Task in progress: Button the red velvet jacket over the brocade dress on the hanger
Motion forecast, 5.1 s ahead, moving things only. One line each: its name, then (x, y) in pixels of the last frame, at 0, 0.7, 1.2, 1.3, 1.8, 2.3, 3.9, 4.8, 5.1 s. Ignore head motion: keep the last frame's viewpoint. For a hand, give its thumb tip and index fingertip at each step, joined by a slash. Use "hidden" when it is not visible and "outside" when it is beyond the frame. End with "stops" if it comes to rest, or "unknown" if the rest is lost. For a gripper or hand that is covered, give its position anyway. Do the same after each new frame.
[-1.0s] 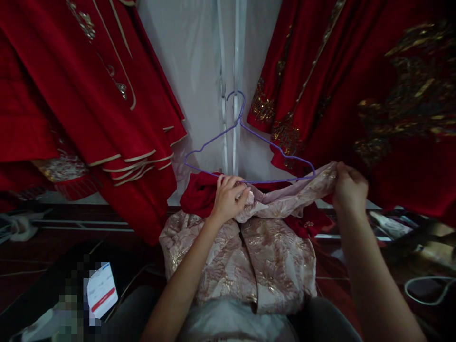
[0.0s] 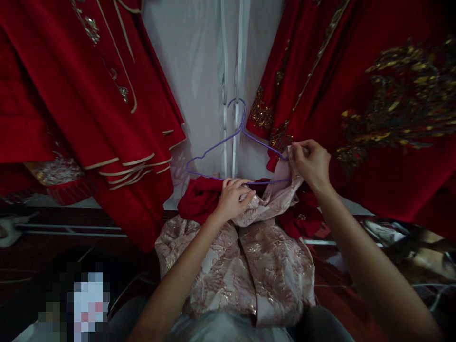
red velvet jacket: (199, 199) (199, 199) (199, 199) (199, 199) (199, 199) (197, 203) (231, 174) (247, 166) (249, 166)
pink and gold brocade dress: (237, 250) (240, 249) (236, 249) (236, 250) (234, 249) (237, 247) (236, 269) stops
left hand: (255, 194)/(255, 198) (213, 164)/(217, 169) (186, 174)/(188, 179) (186, 175)/(189, 180) (205, 155)/(206, 163) (194, 188)/(193, 188) (233, 155)/(223, 141) (225, 160)/(223, 145) (213, 166)/(209, 153)
right hand: (296, 144)/(295, 147) (291, 145)/(293, 151) (290, 146)/(291, 150) (290, 145)/(291, 150) (289, 147)/(292, 154) (286, 149)/(289, 156) unknown

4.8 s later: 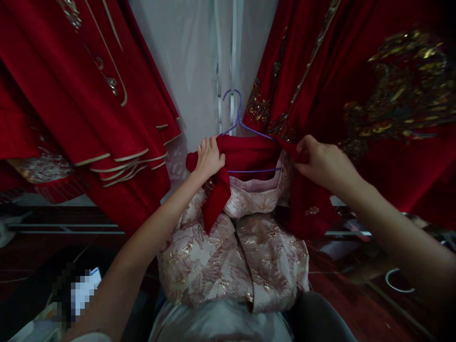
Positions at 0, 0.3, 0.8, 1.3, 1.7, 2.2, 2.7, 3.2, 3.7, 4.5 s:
red velvet jacket: (244, 160) (245, 159) (247, 178) stops
left hand: (221, 154)/(219, 139) (210, 160)/(205, 147) (238, 177)/(241, 170) (236, 179)/(235, 175) (235, 182)/(239, 178) (240, 180)/(243, 179) (245, 178)/(248, 177) (236, 180)/(244, 177) (229, 186)/(237, 195) (216, 196)/(211, 187)
right hand: (298, 160)/(301, 150) (280, 151)/(288, 154) (238, 164)/(242, 170) (243, 180)/(244, 174) (244, 176)/(244, 171) (246, 177)/(242, 168) (247, 176)/(244, 164) (260, 189)/(265, 180) (249, 205)/(247, 201) (232, 193)/(236, 186)

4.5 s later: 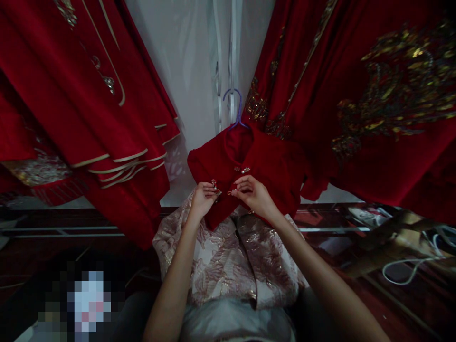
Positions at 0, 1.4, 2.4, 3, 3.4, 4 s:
left hand: (217, 195)/(212, 186) (217, 210)/(220, 204) (224, 215)/(225, 212) (225, 212)/(224, 211) (229, 219)/(224, 213) (224, 219)/(224, 217)
right hand: (233, 192)/(237, 184) (249, 200)/(247, 197) (228, 211)/(229, 208) (231, 209)/(230, 206) (239, 202)/(238, 200) (230, 217)/(228, 213)

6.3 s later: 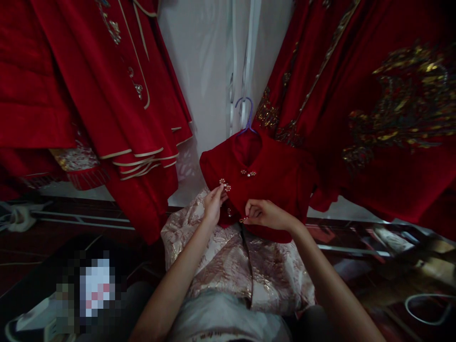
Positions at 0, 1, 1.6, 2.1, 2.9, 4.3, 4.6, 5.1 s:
red velvet jacket: (255, 182) (259, 185) (259, 185) (259, 185) (259, 185) (250, 156) (250, 160) (210, 193)
pink and gold brocade dress: (239, 262) (239, 262) (239, 262) (239, 262) (239, 262) (239, 262) (239, 262) (241, 241)
left hand: (223, 185)/(225, 185) (253, 177)/(250, 172) (253, 174)/(250, 171) (253, 174)/(249, 170) (253, 174)/(249, 170) (216, 161)/(209, 156) (213, 161)/(205, 159) (196, 154)/(199, 166)
right hand: (246, 222)/(249, 217) (260, 236)/(262, 228) (265, 226)/(260, 219) (264, 225)/(259, 219) (262, 224)/(256, 217) (277, 151)/(292, 150) (282, 152)/(298, 155) (308, 148)/(307, 151)

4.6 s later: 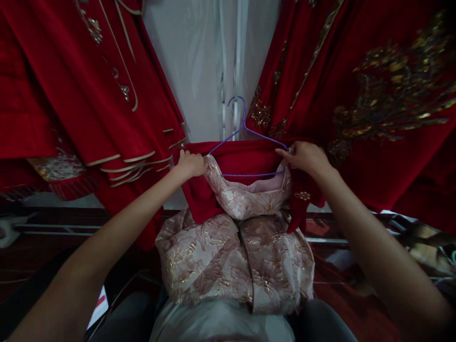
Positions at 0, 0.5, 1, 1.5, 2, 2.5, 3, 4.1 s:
red velvet jacket: (244, 161) (205, 196) (203, 203) stops
left hand: (207, 163)/(199, 162) (189, 157)/(193, 169) (209, 156)/(209, 158) (194, 174)/(193, 179) (244, 184)/(242, 187) (242, 189)/(242, 194) (241, 187)/(241, 192) (182, 163)/(185, 166)
right hand: (276, 152)/(291, 154) (300, 147)/(299, 150) (295, 151)/(292, 149) (308, 176)/(306, 177) (296, 179)/(292, 180) (320, 170)/(320, 170) (324, 171)/(323, 169) (282, 145)/(280, 146)

